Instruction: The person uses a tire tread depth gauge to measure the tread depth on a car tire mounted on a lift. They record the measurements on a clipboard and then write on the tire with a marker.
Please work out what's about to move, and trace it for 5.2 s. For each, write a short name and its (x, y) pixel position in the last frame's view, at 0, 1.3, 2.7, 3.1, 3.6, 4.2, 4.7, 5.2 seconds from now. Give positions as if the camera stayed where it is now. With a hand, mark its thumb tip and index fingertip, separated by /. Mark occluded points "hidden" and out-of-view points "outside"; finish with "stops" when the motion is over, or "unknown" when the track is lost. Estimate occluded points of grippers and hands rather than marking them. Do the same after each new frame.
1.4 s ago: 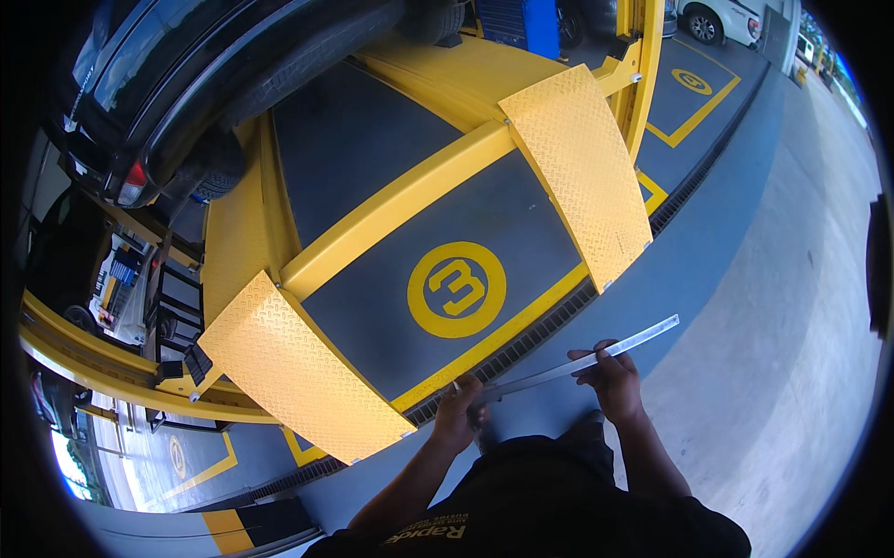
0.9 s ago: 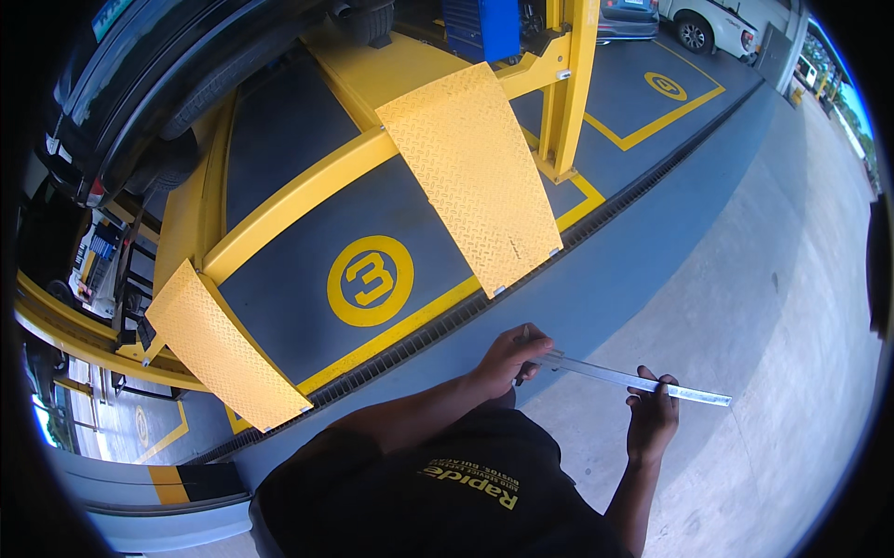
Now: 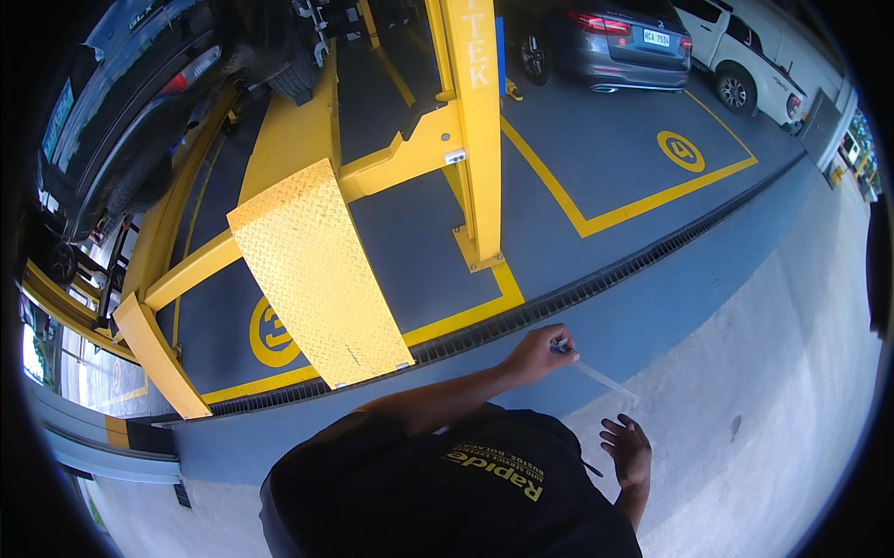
steel vernier caliper: (594, 374) (526, 169) (369, 98) (360, 72) (368, 62) (363, 33) (382, 29) (392, 22)
left hand: (578, 355)/(570, 347) (526, 167)/(520, 168) (373, 97)/(369, 100) (359, 71)/(358, 73) (368, 61)/(366, 62) (360, 32)/(358, 33) (378, 29)/(378, 30) (390, 22)/(389, 24)
right hand: (632, 420)/(622, 411) (565, 61)/(561, 65) outside outside (374, 15)/(371, 16) (412, 12)/(413, 14) (417, 4)/(419, 7) outside

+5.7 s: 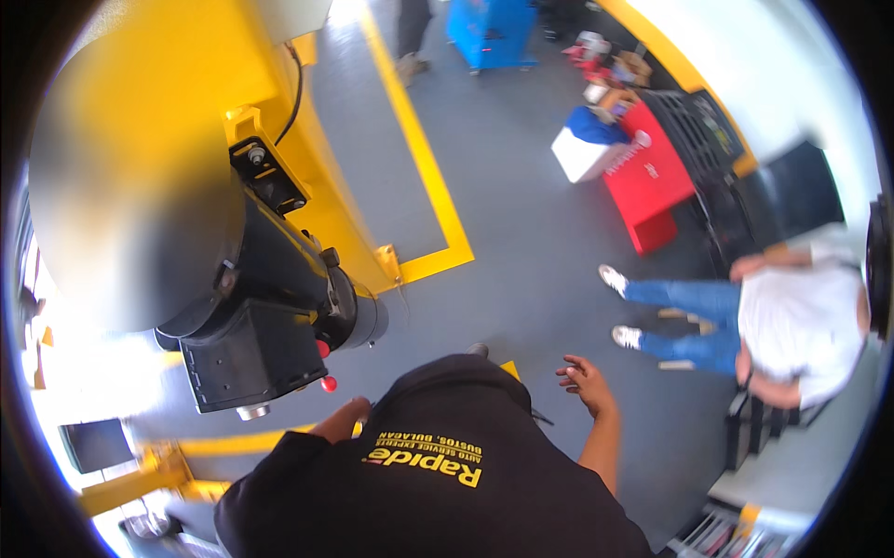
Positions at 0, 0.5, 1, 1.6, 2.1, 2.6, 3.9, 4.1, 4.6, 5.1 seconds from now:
steel vernier caliper: (350, 348) (431, 308) (404, 57) (337, 5) (207, 68) (173, 129) (213, 60) stops
clear ballpoint pen: hidden hidden hidden (269, 50) (269, 50) (269, 54) (221, 35) (222, 29) (242, 31) (250, 31)
left hand: (375, 422)/(370, 414) (428, 284)/(421, 289) (379, 59)/(381, 64) (292, 22)/(292, 29) (276, 43)/(270, 44) (274, 45)/(270, 47) (280, 41)/(274, 44) (280, 41)/(273, 43) (280, 35)/(270, 36) (286, 36)/(272, 38)
right hand: (570, 369)/(567, 358) (598, 165)/(589, 166) (432, 31)/(418, 24) outside (224, 40)/(223, 43) (191, 100)/(183, 106) (223, 32)/(222, 41) (224, 31)/(223, 45) (245, 35)/(241, 36) (254, 39)/(251, 35)

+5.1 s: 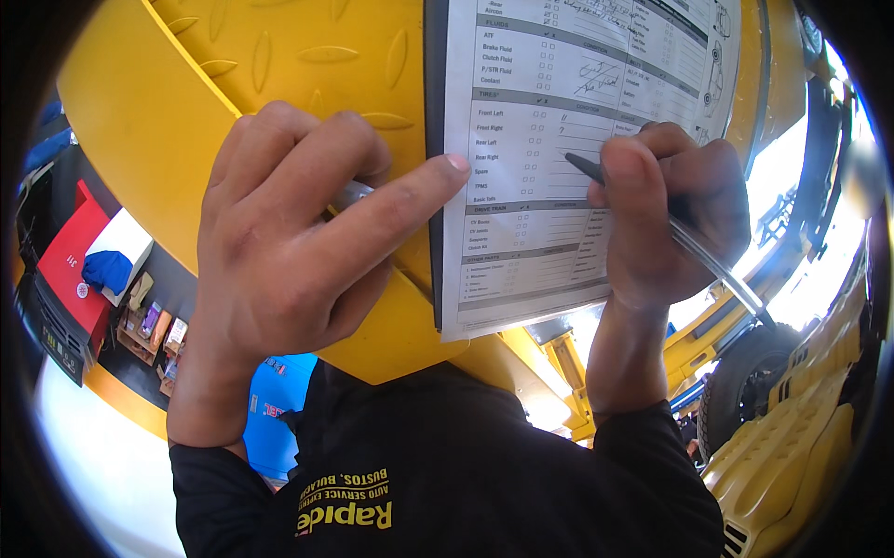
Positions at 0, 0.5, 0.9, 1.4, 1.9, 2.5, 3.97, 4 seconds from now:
clear ballpoint pen: (676, 227) (671, 227) (675, 228) (674, 234) (652, 232) (678, 232) (679, 255) (677, 250)
translucent pen cap: (352, 194) (360, 194) (358, 197) (362, 199) (363, 199) (356, 198) (352, 222) (354, 218)
left hand: (348, 202)/(447, 167) (378, 192)/(453, 166) (371, 195)/(448, 167) (380, 194)/(452, 170) (382, 191)/(455, 170) (358, 191)/(447, 168) (355, 210)/(447, 192) (355, 208)/(447, 190)
right hand: (606, 149)/(650, 191) (597, 142)/(643, 186) (617, 141)/(650, 190) (598, 155)/(643, 199) (569, 180)/(625, 189) (621, 149)/(647, 192) (632, 172)/(650, 211) (632, 170)/(650, 210)

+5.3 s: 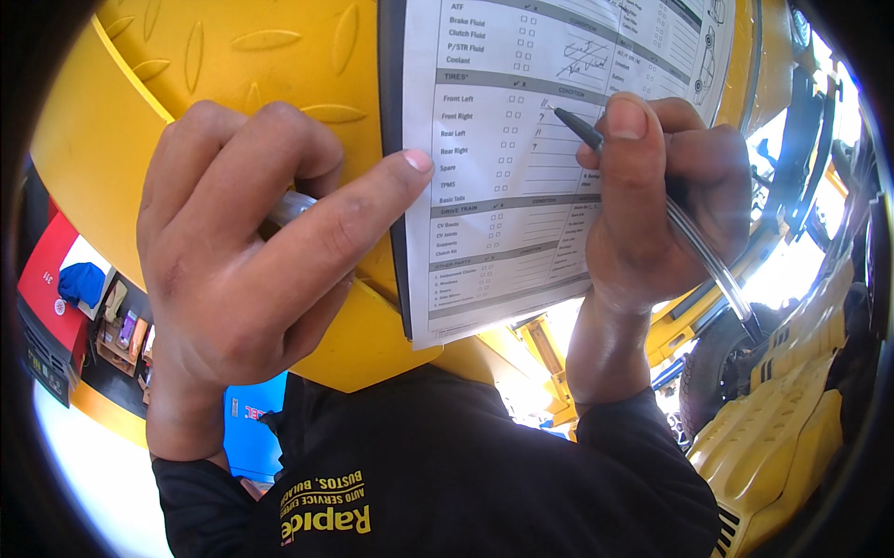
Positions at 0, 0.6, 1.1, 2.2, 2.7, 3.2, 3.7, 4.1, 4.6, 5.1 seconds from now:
clear ballpoint pen: (673, 212) (676, 211) (680, 211) (683, 218) (685, 233) stops
left hand: (303, 194)/(400, 166) (293, 195)/(395, 162) (294, 197)/(395, 163) (299, 193)/(409, 162) (306, 199)/(423, 168) (308, 199)/(423, 167) (309, 198)/(421, 171) (314, 196)/(417, 166) (318, 189)/(414, 166) (300, 195)/(410, 165)
right hand: (611, 118)/(641, 160) (621, 118)/(641, 155) (631, 119)/(647, 158) (637, 128)/(653, 168) (649, 143)/(661, 186) (651, 139)/(658, 189) (656, 138)/(659, 188) (644, 140)/(651, 192) (650, 137)/(651, 191) (651, 142)/(652, 190)

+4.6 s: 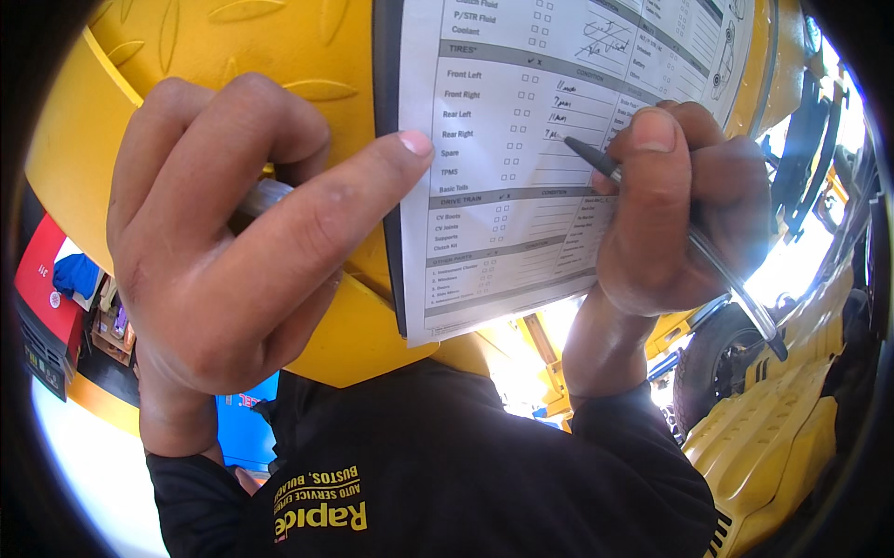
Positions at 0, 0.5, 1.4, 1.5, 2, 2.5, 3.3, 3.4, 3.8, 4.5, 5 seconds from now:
clear ballpoint pen: (691, 232) (691, 234) (715, 224) (727, 230) (767, 247) (658, 255) (658, 235) (653, 233) (662, 228) (762, 281) (571, 448)
translucent pen cap: (267, 197) (266, 196) (283, 189) (285, 188) (278, 174) (284, 184) (279, 183) (278, 183) (279, 183) hidden hidden
left hand: (298, 176)/(400, 150) (280, 182)/(396, 149) (288, 186)/(386, 152) (287, 187)/(390, 152) (282, 171)/(392, 144) (283, 183)/(392, 146) (276, 174)/(381, 145) (276, 175)/(382, 144) (277, 182)/(384, 147) (302, 151)/(376, 117) (298, 135)/(342, 67)
right hand: (663, 125)/(661, 185) (664, 131)/(661, 183) (694, 128)/(686, 159) (725, 135)/(712, 165) (804, 251)/(778, 238) (595, 156)/(623, 197) (586, 139)/(627, 176) (576, 139)/(620, 174) (578, 131)/(628, 160) (784, 236)/(766, 220) (561, 433)/(562, 415)

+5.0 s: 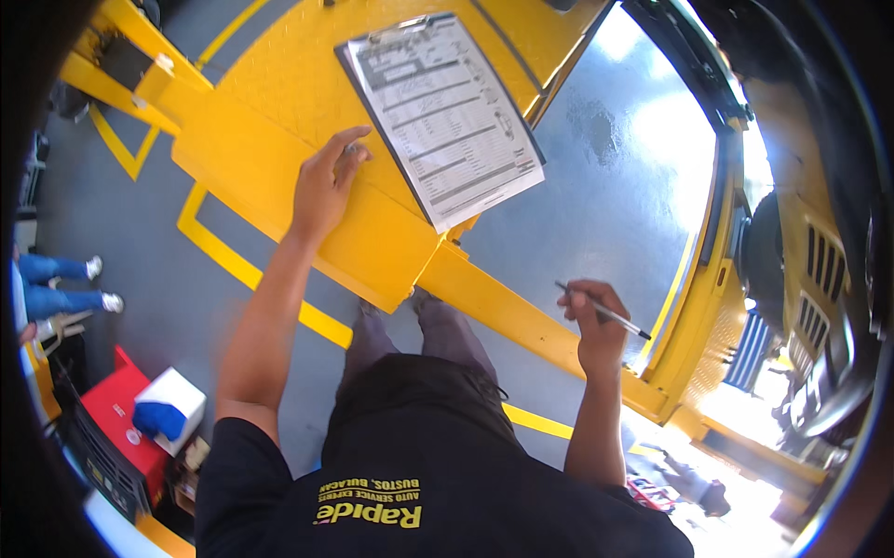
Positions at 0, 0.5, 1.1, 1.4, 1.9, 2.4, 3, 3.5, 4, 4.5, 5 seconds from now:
clear ballpoint pen: (605, 310) (635, 413) (630, 481) (673, 450) (718, 408) (724, 362) (735, 331) stops
left hand: (362, 150)/(368, 135) (348, 132)/(344, 127) (628, 383)/(623, 377) (656, 416)/(651, 411) (697, 406)/(697, 401) (693, 399)/(692, 394) stops
right hand: (577, 293)/(574, 287) (624, 412)/(616, 415) (639, 478)/(634, 473) (679, 470)/(676, 464) (719, 406)/(718, 403) (727, 358)/(724, 354) (734, 330)/(739, 327) stops

